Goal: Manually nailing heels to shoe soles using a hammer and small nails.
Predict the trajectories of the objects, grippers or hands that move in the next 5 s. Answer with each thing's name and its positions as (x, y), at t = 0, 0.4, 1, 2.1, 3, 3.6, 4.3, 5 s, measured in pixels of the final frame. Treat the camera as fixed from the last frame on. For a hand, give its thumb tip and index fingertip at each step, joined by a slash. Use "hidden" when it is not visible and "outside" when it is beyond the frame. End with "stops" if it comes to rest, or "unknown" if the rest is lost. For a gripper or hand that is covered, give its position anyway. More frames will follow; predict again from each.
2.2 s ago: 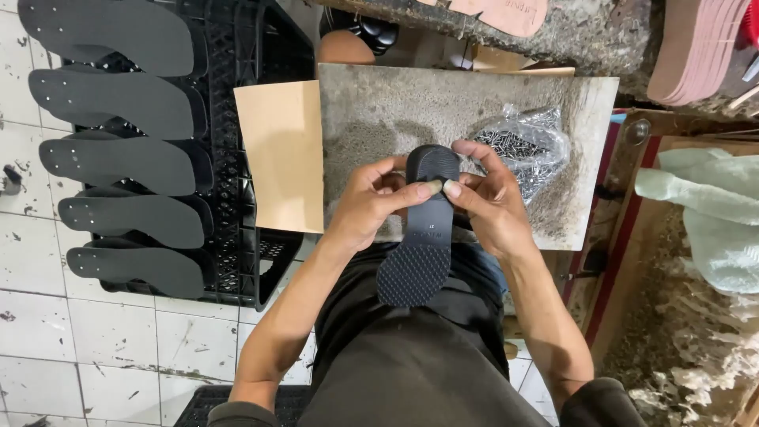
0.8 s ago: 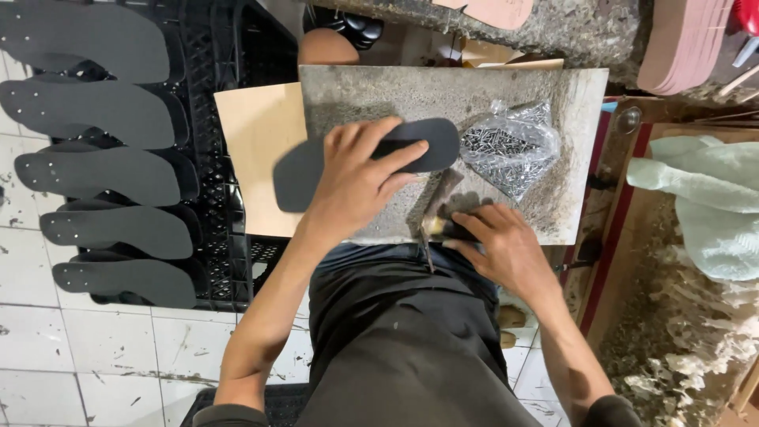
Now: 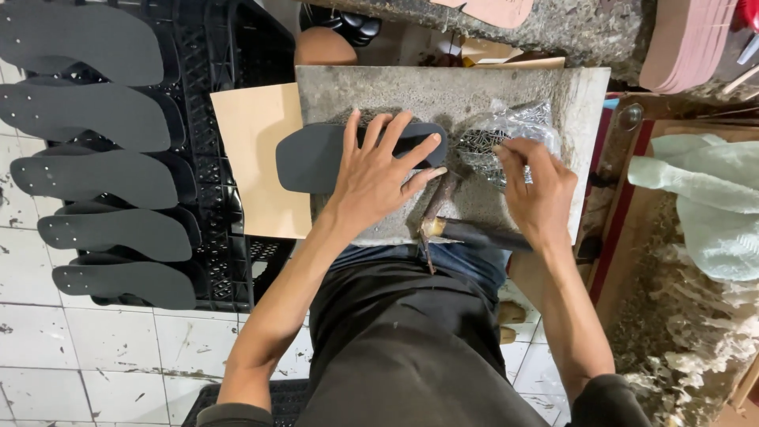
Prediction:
cobbler's hammer: (451, 229) (451, 229) (452, 230) (479, 183) (528, 244) (472, 208) (438, 238) (438, 238)
left hand: (434, 169)/(434, 139) (453, 208)/(451, 195) (434, 132)/(432, 138) (431, 137)/(431, 141) (413, 170)/(407, 122) (413, 172)/(406, 123) (413, 164)/(420, 136) (441, 212)/(443, 207)
right hand: (499, 150)/(502, 147) (458, 191)/(466, 175) (457, 243)/(468, 224) (464, 208)/(470, 177) (445, 200)/(455, 164) (464, 224)/(479, 209) (472, 151)/(478, 145) (440, 213)/(452, 179)

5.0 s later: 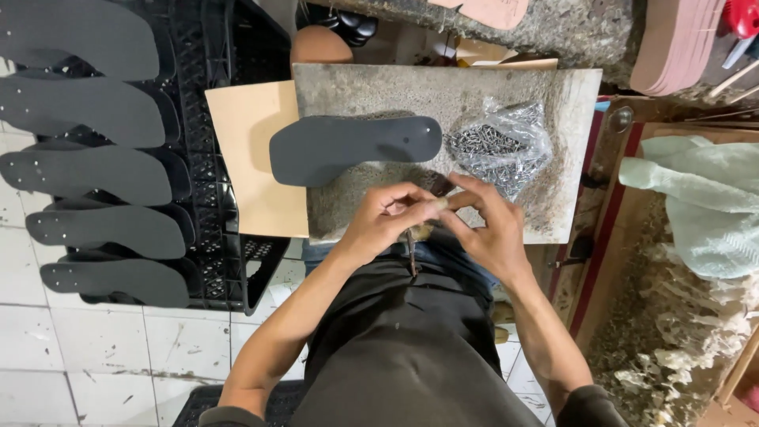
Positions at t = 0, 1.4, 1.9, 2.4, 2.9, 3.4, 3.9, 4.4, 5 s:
cobbler's hammer: (435, 235) (493, 214) (477, 199) (511, 233) (462, 184) (456, 192) (434, 229) stops
left hand: (439, 208)/(441, 203) (420, 145)/(423, 161) (422, 150)/(424, 156) (403, 172)/(402, 123) (409, 164)/(400, 121) (401, 167)/(401, 119) (396, 156)/(426, 148) (401, 155)/(416, 151) (418, 192)/(426, 185)
right hand: (438, 210)/(450, 176) (470, 233)/(475, 215) (459, 223)/(465, 191) (479, 230)/(485, 229) (451, 208)/(454, 180) (437, 217)/(453, 198) (456, 210)/(462, 197) (474, 137)/(470, 136) (434, 191)/(426, 181)

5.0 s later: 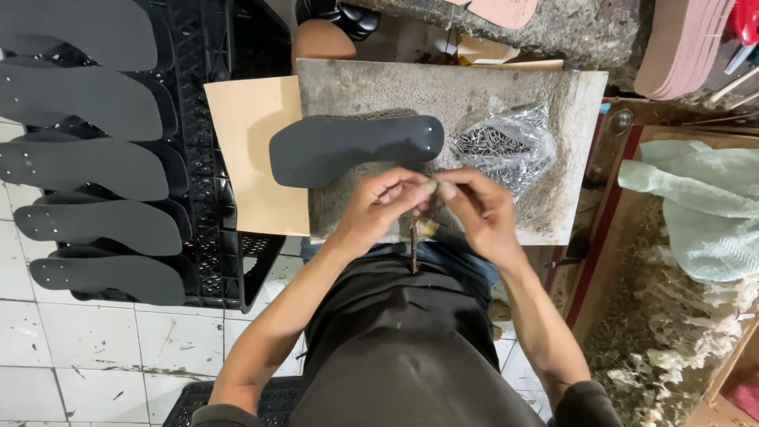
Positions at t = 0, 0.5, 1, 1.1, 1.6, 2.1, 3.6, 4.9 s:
cobbler's hammer: (441, 231) (441, 231) (441, 231) (441, 231) (441, 231) (442, 229) (482, 186) (440, 185)
left hand: (426, 193)/(434, 187) (417, 201)/(416, 190) (386, 160)/(383, 154) (367, 158)/(367, 153) (389, 141)/(389, 142) (412, 134)/(405, 136) (385, 181)/(378, 131) (379, 176)/(378, 135)
right hand: (442, 192)/(434, 182) (428, 191)/(438, 174) (425, 136)/(432, 117) (434, 148)/(432, 135) (442, 143)/(445, 126) (448, 248)/(460, 228) (449, 210)/(454, 177) (435, 219)/(455, 204)

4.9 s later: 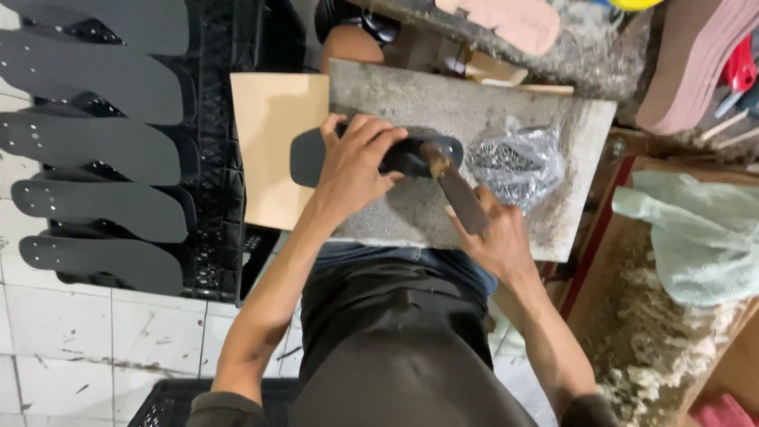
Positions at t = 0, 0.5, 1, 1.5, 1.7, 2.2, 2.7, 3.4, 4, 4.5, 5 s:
black heeled shoe sole: (375, 155) (388, 141) (391, 140) (388, 139) (390, 140) (390, 140) (390, 140) (387, 141) (382, 144) (381, 143) (380, 154)
cobbler's hammer: (458, 190) (453, 237) (453, 237) (453, 237) (453, 237) (453, 237) (453, 237) (455, 237) (475, 195) (498, 204) (474, 196)
left hand: (396, 176)/(401, 136) (412, 154)/(436, 135) (417, 160)/(421, 141) (424, 164)/(427, 146) (439, 172)/(442, 161) (473, 224)/(464, 207) (445, 193)/(447, 190) (442, 143)/(438, 148) (429, 147)/(433, 156) (429, 159)/(430, 149) (406, 166)/(409, 125)
right hand: (446, 223)/(465, 210) (477, 216)/(484, 207) (511, 156)/(514, 157) (507, 156)/(513, 158) (518, 158)/(521, 152) (498, 186)/(485, 190) (461, 203)/(452, 209) (458, 256)/(470, 237) (471, 223)/(467, 200) (474, 228)/(475, 211) (467, 217)/(471, 179)

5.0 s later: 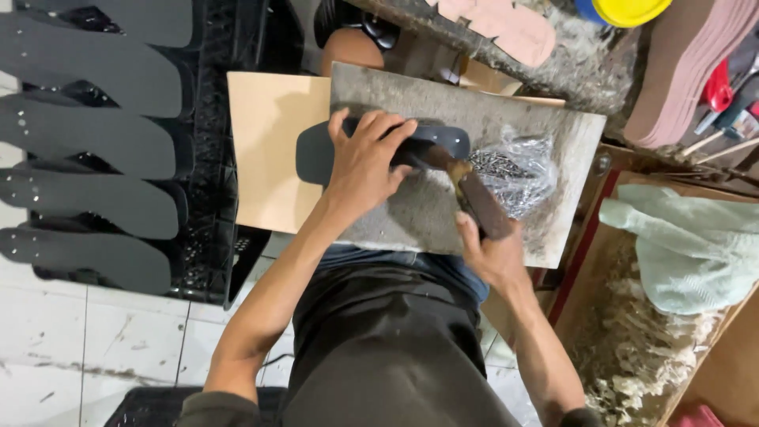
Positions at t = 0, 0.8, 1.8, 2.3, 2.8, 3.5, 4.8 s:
black heeled shoe sole: (381, 148) (380, 138) (356, 131) outside outside outside outside
cobbler's hammer: (473, 193) (482, 188) (432, 230) stops
left hand: (406, 162)/(412, 121) (404, 159)/(411, 118) (389, 143)/(389, 165) (133, 22)/(127, 20) outside outside (411, 126)/(412, 103)
right hand: (466, 214)/(470, 177) (457, 214)/(465, 190) (416, 175)/(422, 118) (193, 68)/outside (218, 82)/(206, 47) (256, 112)/(252, 89) unknown

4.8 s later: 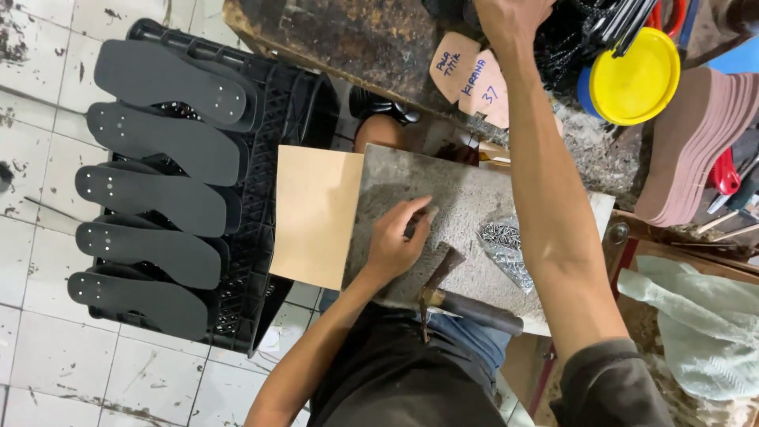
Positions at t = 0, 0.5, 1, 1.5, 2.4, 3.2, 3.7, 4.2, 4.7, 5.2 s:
black heeled shoe sole: hidden (497, 175) (459, 303) (463, 324) (470, 333) (401, 233) (407, 232) stops
cobbler's hammer: (449, 302) (449, 302) (449, 302) (449, 302) (449, 302) (449, 302) (449, 302) (449, 302) (472, 313) (524, 279)
left hand: (429, 215)/(431, 196) (426, 179)/(429, 154) (466, 252)/(462, 240) (482, 289)/(471, 276) (484, 332)/(477, 303) (440, 248)/(454, 227) (456, 264)/(469, 248) (469, 264)/(468, 258) (471, 227)/(467, 228) (472, 225)/(470, 229)

